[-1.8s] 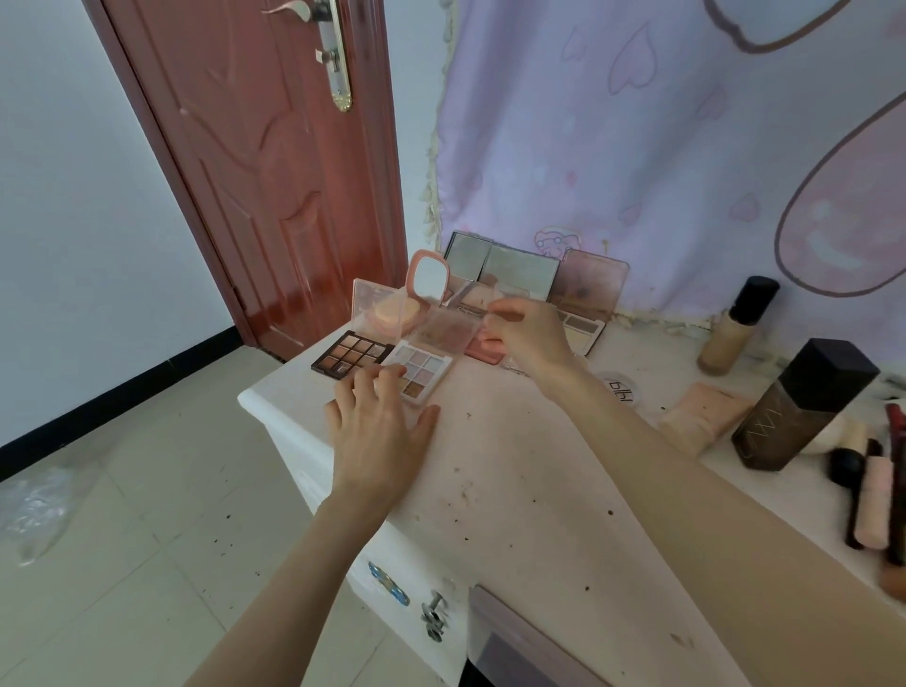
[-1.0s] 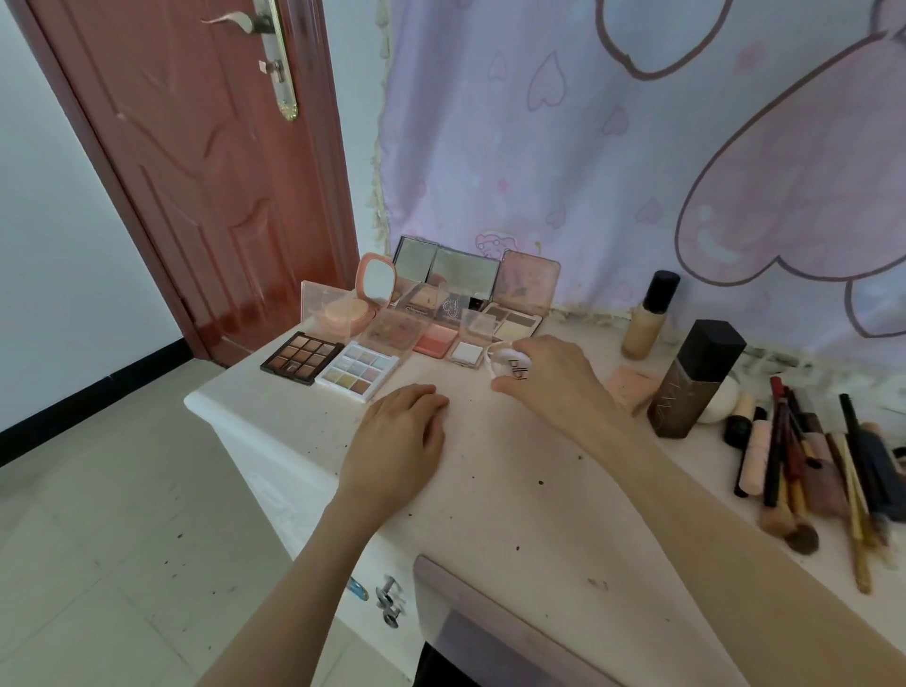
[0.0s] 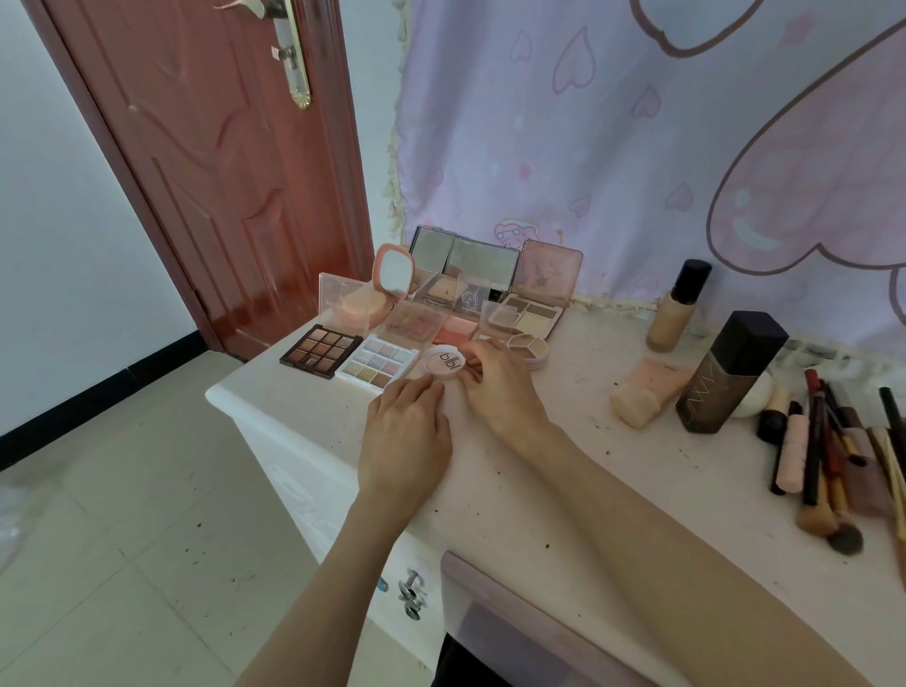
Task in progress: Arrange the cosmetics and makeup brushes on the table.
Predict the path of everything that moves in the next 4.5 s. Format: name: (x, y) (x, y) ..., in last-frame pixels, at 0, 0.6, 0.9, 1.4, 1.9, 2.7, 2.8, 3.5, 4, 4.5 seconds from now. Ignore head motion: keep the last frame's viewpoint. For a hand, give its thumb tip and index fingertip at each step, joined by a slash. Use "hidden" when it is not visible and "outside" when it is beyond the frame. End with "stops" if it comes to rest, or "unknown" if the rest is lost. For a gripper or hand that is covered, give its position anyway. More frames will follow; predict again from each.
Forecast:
square brown foundation bottle: (718, 390) (718, 390) (718, 390) (720, 389) (697, 407) (700, 406) (703, 403) (731, 352) (641, 289) (636, 292)
square black cap: (750, 341) (750, 341) (750, 341) (754, 322) (676, 335) (666, 335) (668, 333) (592, 312) (576, 310) (584, 318)
left hand: (431, 412)/(438, 393) (483, 420)/(496, 403) (630, 395)/(642, 360) (766, 309)/(784, 288) (688, 325)/(702, 309) (667, 317)/(683, 307) (671, 313)/(680, 301) (593, 312)/(587, 287) (578, 306)/(580, 294) (592, 305)/(582, 288)
right hand: (464, 369)/(455, 351) (582, 401)/(571, 382) (721, 398)/(756, 403) (711, 355)/(727, 364) (673, 345)/(666, 357) (664, 340)/(656, 351) (663, 336)/(656, 348) (688, 327)/(695, 315) (612, 286)/(618, 273) (619, 289)/(659, 269)

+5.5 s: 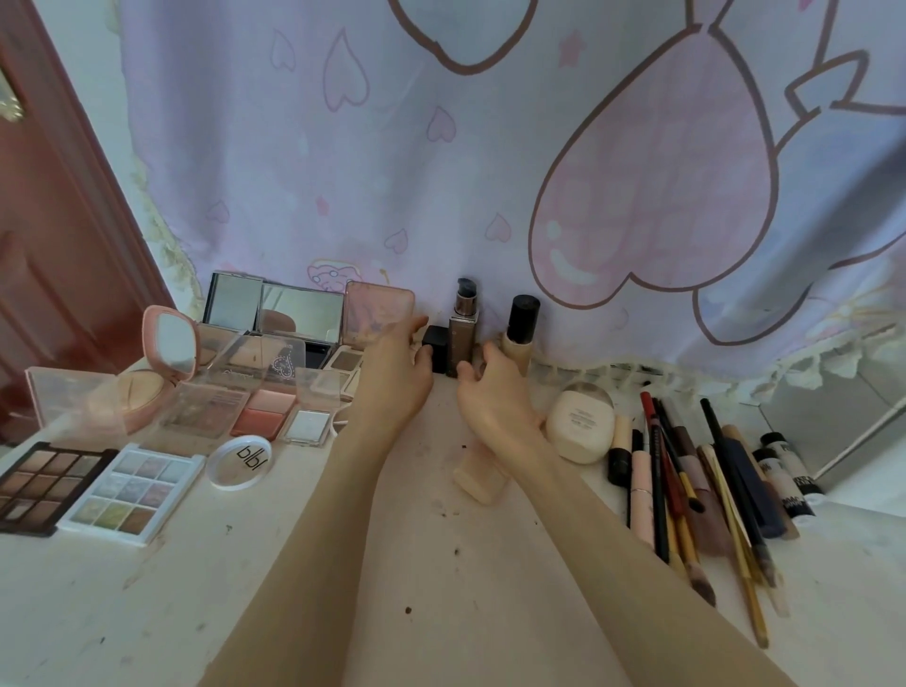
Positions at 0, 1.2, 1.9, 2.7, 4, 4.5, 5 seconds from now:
square black cap: (436, 348) (417, 340) (416, 344) (434, 348) hidden hidden (435, 351)
beige foundation bottle with black cap: (520, 337) (471, 372) (459, 376) (527, 340) (522, 456) (528, 490) (529, 517)
left hand: (419, 345)/(424, 316) (435, 372)/(457, 357) (405, 360)/(407, 331) (408, 359)/(426, 330) (512, 382)/(532, 336) (477, 432)/(518, 414) (458, 444)/(508, 436)
right hand: (465, 359)/(462, 348) (487, 386)/(463, 375) (468, 388)/(470, 384) (521, 359)/(528, 330) (515, 468)/(481, 452) (522, 457)/(480, 489) (513, 474)/(475, 517)

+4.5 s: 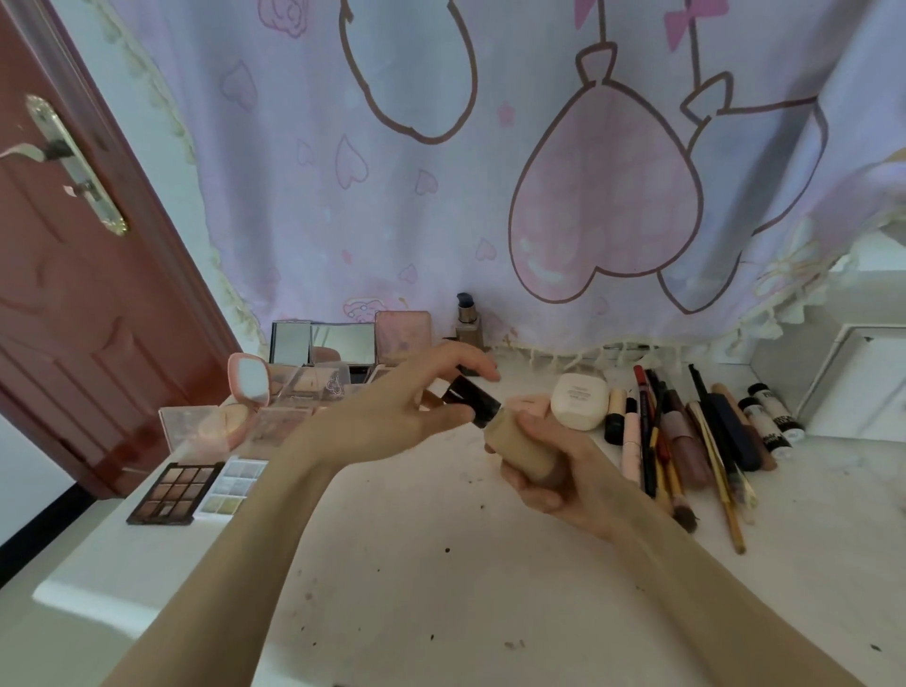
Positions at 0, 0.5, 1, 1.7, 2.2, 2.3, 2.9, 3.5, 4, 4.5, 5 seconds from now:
beige foundation bottle with black cap: (512, 436) (510, 450) (497, 432) (490, 423) (507, 405) (520, 389) (505, 337) stops
peach cosmetic tube: (531, 407) (531, 407) (531, 407) (531, 407) (531, 407) (531, 407) (531, 407) (531, 407) (511, 431) (500, 437) (501, 455)
small beige tube cap: (506, 459) (506, 459) (506, 459) (506, 459) (506, 459) (506, 459) (506, 459) (506, 459) (505, 453) (451, 439) (446, 439)
left hand: (472, 401)/(498, 383) (456, 407)/(487, 396) (469, 339)/(483, 342) (466, 338)/(487, 322) (446, 335)/(455, 315) (446, 380)/(454, 357) (480, 422)/(480, 384) (481, 420)/(482, 385) (533, 452)/(489, 401) (469, 443)/(454, 400) (437, 394)/(440, 439)
right hand: (509, 416)/(486, 447) (500, 426)/(480, 463) (498, 439)/(469, 425) (488, 441)/(476, 411) (503, 420)/(497, 392) (512, 404)/(509, 378) (499, 353)/(500, 338) (505, 356)/(509, 347) (545, 414)/(529, 404) (542, 411)/(531, 426) (516, 431)/(502, 446)

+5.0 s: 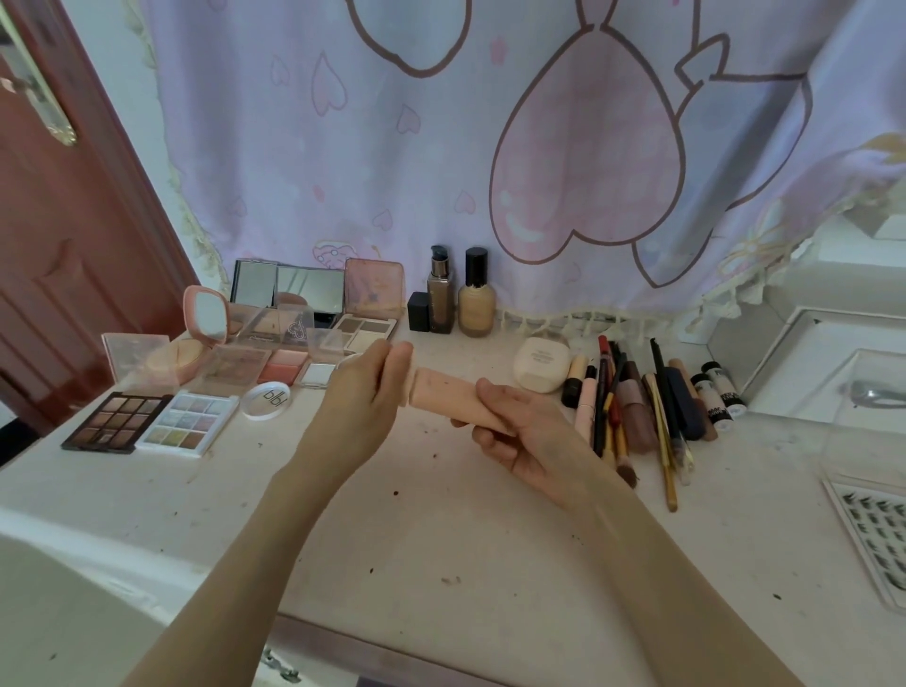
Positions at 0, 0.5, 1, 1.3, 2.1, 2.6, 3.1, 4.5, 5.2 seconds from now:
peach cosmetic tube: (456, 398) (467, 404) (468, 397) (464, 399) (467, 332) (440, 341) (428, 339) (439, 335) (439, 335)
small beige tube cap: (405, 385) (406, 397) (409, 373) (402, 380) (405, 369) (424, 369) (417, 362) hidden (449, 365)
rounded cream bottle: (541, 363) (541, 363) (541, 363) (541, 363) (541, 363) (541, 363) (541, 363) (504, 355) (512, 380)
shiny pearl bottle cap: (546, 340) (546, 340) (546, 340) (546, 340) (546, 340) (546, 340) (546, 340) hidden (472, 374)
left hand: (399, 338)/(397, 382) (408, 367)/(422, 357) (412, 383)/(414, 337) (400, 394)/(416, 362) (417, 369)/(408, 346) (438, 366)/(403, 364) (415, 389)/(417, 379) (421, 378)/(428, 359) (476, 378)/(485, 346)
right hand: (475, 382)/(460, 397) (482, 387)/(466, 400) (484, 386)/(469, 388) (481, 389)/(464, 388) (487, 333)/(486, 315) (449, 342)/(463, 331) (457, 351)/(450, 351) (514, 378)/(505, 358) (518, 352)/(503, 368)

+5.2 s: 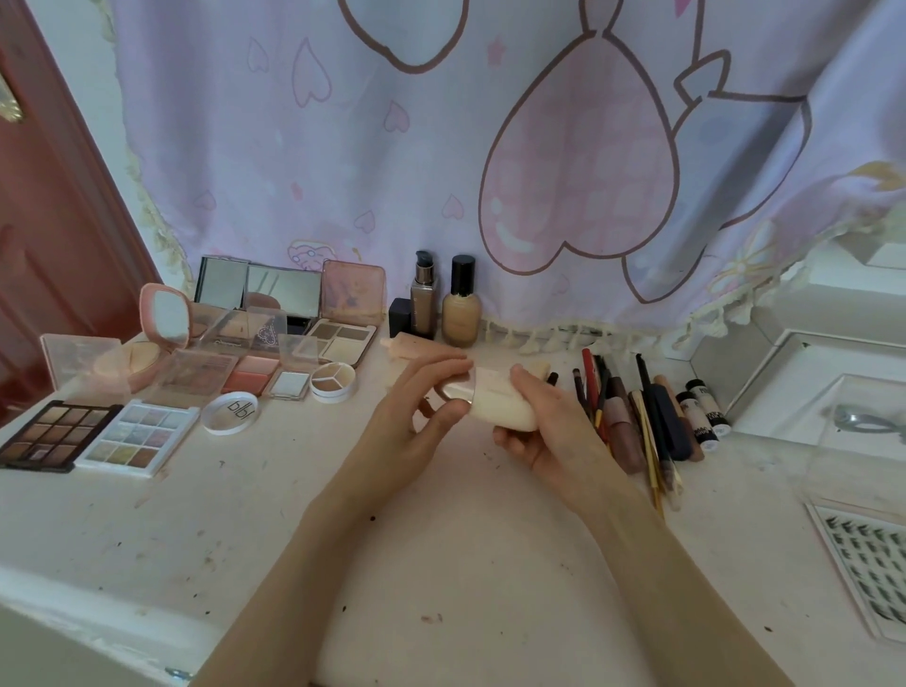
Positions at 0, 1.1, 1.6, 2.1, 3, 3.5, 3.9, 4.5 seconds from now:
rounded cream bottle: (501, 399) (491, 405) (497, 400) (476, 407) (499, 330) (511, 325) stops
shiny pearl bottle cap: (457, 390) (445, 388) (445, 376) (421, 378) (411, 362) (420, 363) (434, 367) (507, 351)
left hand: (464, 397)/(473, 361) (433, 367)/(437, 339) (444, 373)/(452, 374) (418, 360)/(408, 400) (420, 366)/(417, 368) (429, 370)/(425, 368) (430, 372)/(425, 363) (466, 423)/(478, 409)
right hand: (506, 368)/(490, 383) (497, 374)/(485, 387) (501, 374)/(488, 377) (453, 420)/(462, 375) (497, 334)/(513, 308) (516, 334)/(522, 311) (476, 360)/(474, 340) (505, 353)/(513, 347)

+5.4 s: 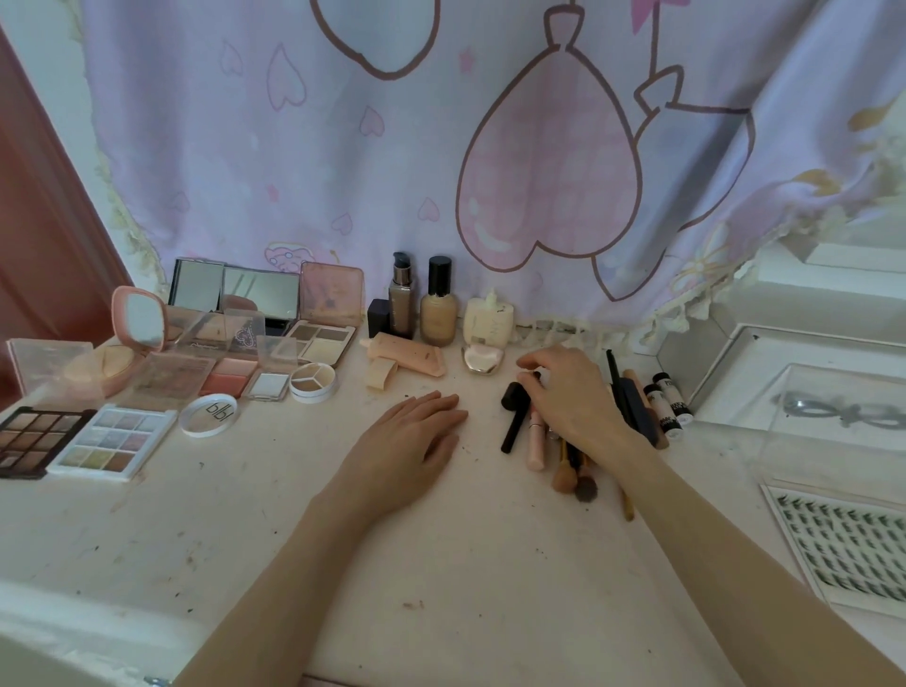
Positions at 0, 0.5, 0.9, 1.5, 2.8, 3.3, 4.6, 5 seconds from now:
small beige concealer with black cap: (515, 395) (530, 383) (530, 381) (559, 417) (631, 366) (623, 368) stops
left hand: (458, 428)/(473, 398) (524, 388)/(501, 371) (508, 377)/(493, 387) (500, 392)/(507, 383) (468, 349)/(475, 335) (489, 345)/(471, 334) (483, 349)/(469, 326) (467, 360)/(467, 335)
right hand: (520, 368)/(514, 357) (540, 404)/(542, 376) (541, 409)/(539, 378) (538, 399)/(535, 399) (623, 358)/(616, 367) (613, 358)/(604, 365) stops

